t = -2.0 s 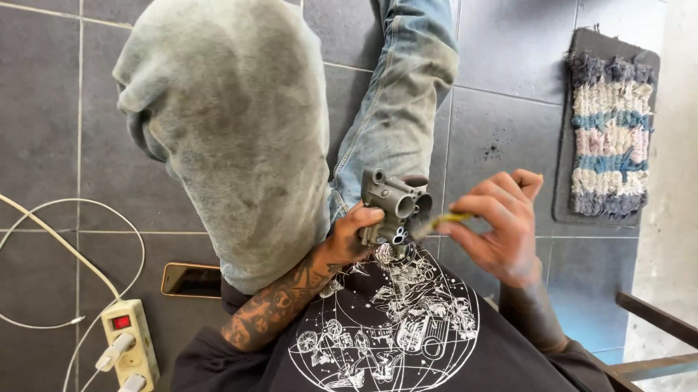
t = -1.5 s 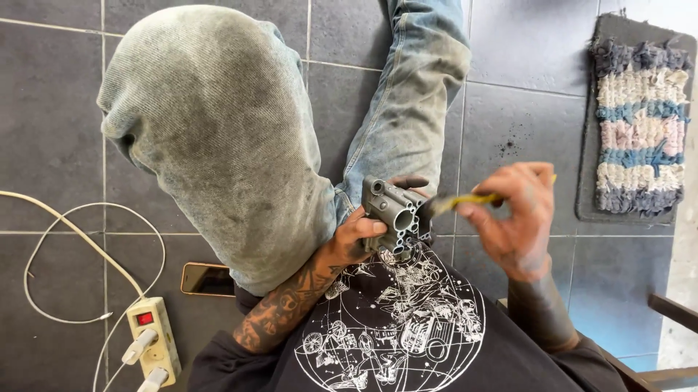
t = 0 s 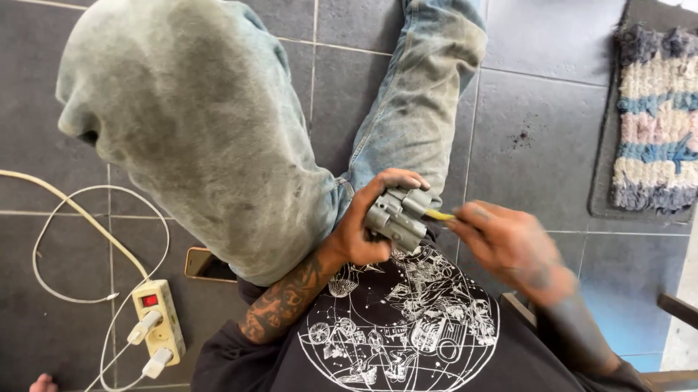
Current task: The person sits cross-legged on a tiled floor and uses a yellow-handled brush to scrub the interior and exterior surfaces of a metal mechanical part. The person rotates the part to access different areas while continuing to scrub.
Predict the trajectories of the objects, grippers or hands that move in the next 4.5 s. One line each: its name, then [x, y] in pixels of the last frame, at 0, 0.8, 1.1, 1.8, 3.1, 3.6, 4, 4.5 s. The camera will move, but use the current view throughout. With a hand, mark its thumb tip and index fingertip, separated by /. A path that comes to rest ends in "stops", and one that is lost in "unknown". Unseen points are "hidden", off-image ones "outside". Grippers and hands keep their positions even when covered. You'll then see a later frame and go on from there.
gray metal carburetor body: [398, 218] [391, 200] [360, 192] [380, 197] [354, 198] [380, 201] [351, 200] [347, 204]
yellow-handled brush: [453, 219] [461, 213] [499, 220] [439, 202] [539, 214] [434, 207] [466, 208] [497, 225]
left hand: [395, 246]/[418, 185] [392, 208]/[400, 175] [359, 212]/[367, 163] [381, 220]/[392, 174] [340, 220]/[355, 166] [374, 228]/[387, 174] [364, 225]/[355, 178] [342, 228]/[350, 173]
right hand: [455, 224]/[463, 224] [441, 214]/[426, 195] [493, 221]/[485, 225] [439, 206]/[432, 199] [544, 226]/[527, 204] [442, 221]/[423, 195] [488, 217]/[455, 212] [501, 236]/[502, 217]

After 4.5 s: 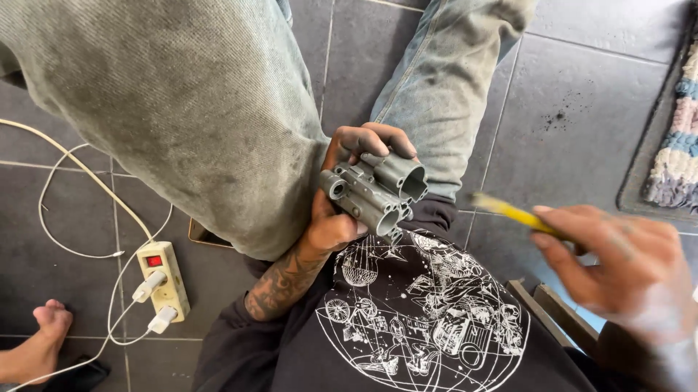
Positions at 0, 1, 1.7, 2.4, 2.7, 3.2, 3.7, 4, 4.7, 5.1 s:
gray metal carburetor body: [374, 193] [377, 188] [396, 186] [373, 188] [376, 171] [367, 189] [392, 174] [394, 178] [426, 201] [427, 194]
yellow-handled brush: [534, 222] [520, 192] [493, 208] [512, 225] [440, 172] [565, 238] [454, 200] [467, 194] [479, 199] [478, 195]
left hand: [367, 221]/[380, 156] [367, 216]/[385, 161] [382, 210]/[415, 161] [361, 212]/[377, 130] [377, 197]/[381, 131] [345, 209]/[367, 120] [384, 204]/[403, 126] [384, 206]/[406, 126] [413, 223]/[443, 157] [413, 217]/[442, 155]
right hand: [536, 234]/[542, 213] [528, 210]/[518, 184] [493, 217]/[471, 210] [541, 241]/[528, 223] [468, 198]/[440, 166] [599, 255]/[564, 220] [466, 222]/[443, 188] [488, 203]/[455, 188] [516, 210]/[473, 188] [514, 223]/[476, 194]

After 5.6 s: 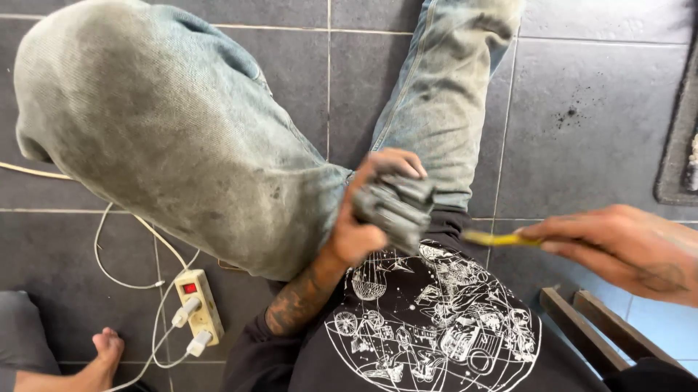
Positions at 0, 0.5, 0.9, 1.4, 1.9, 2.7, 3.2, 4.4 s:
gray metal carburetor body: [394, 207] [369, 212] [357, 234] [354, 250] [363, 283] [401, 247] [401, 212] [373, 198]
yellow-handled brush: [523, 240] [619, 221] [600, 217] [603, 224] [605, 229] [467, 208] [467, 199] [606, 177]
left hand: [386, 233]/[410, 175] [352, 238]/[379, 169] [300, 228]/[374, 175] [334, 296]/[344, 205] [351, 338]/[333, 287] [399, 279]/[413, 222] [389, 235]/[416, 166] [347, 211]/[366, 159]
right hand: [552, 246]/[523, 231] [649, 236]/[628, 206] [622, 233]/[603, 200] unknown

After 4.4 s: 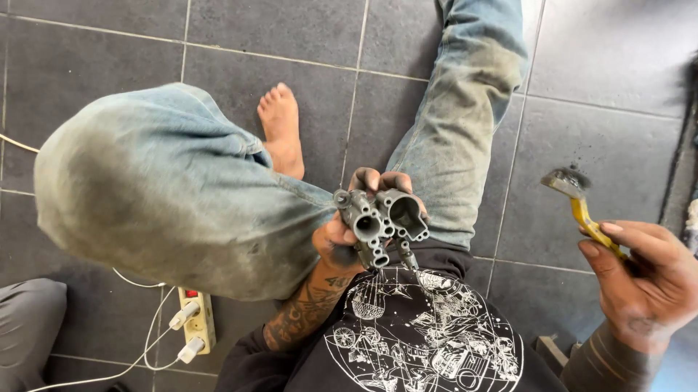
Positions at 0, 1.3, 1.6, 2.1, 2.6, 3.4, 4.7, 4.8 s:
gray metal carburetor body: [381, 223] [347, 160] [300, 64] [288, 75] [311, 70] [408, 114] [416, 107] [414, 107]
yellow-handled brush: [593, 229] [399, 200] [544, 223] [499, 95] [481, 52] [563, 135] [482, 118] [489, 116]
left hand: [357, 232]/[378, 189] [337, 187]/[359, 149] [288, 102]/[311, 52] [252, 81]/[270, 32] [282, 69]/[294, 32] [389, 100]/[422, 88] [406, 108]/[414, 73] [404, 108]/[413, 74]
right hand: [585, 240]/[613, 230] [402, 197]/[393, 196] [513, 233]/[536, 244] [497, 128]/[497, 85] [488, 78]/[504, 59] [604, 131]/[602, 126] [464, 111]/[460, 102] [472, 109]/[467, 103]

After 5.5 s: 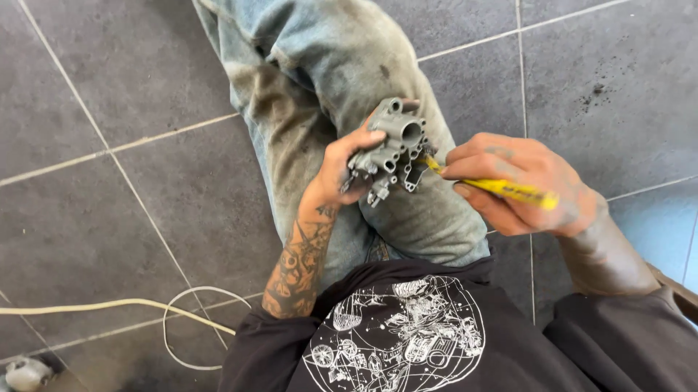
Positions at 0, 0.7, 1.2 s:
gray metal carburetor body: [390, 147] [405, 146] [393, 154]
yellow-handled brush: [480, 183] [469, 188] [457, 203]
left hand: [382, 134]/[413, 109] [400, 145]/[424, 108] [362, 161]/[368, 128]
right hand: [458, 187]/[447, 174] [447, 189]/[458, 172] [445, 199]/[445, 192]

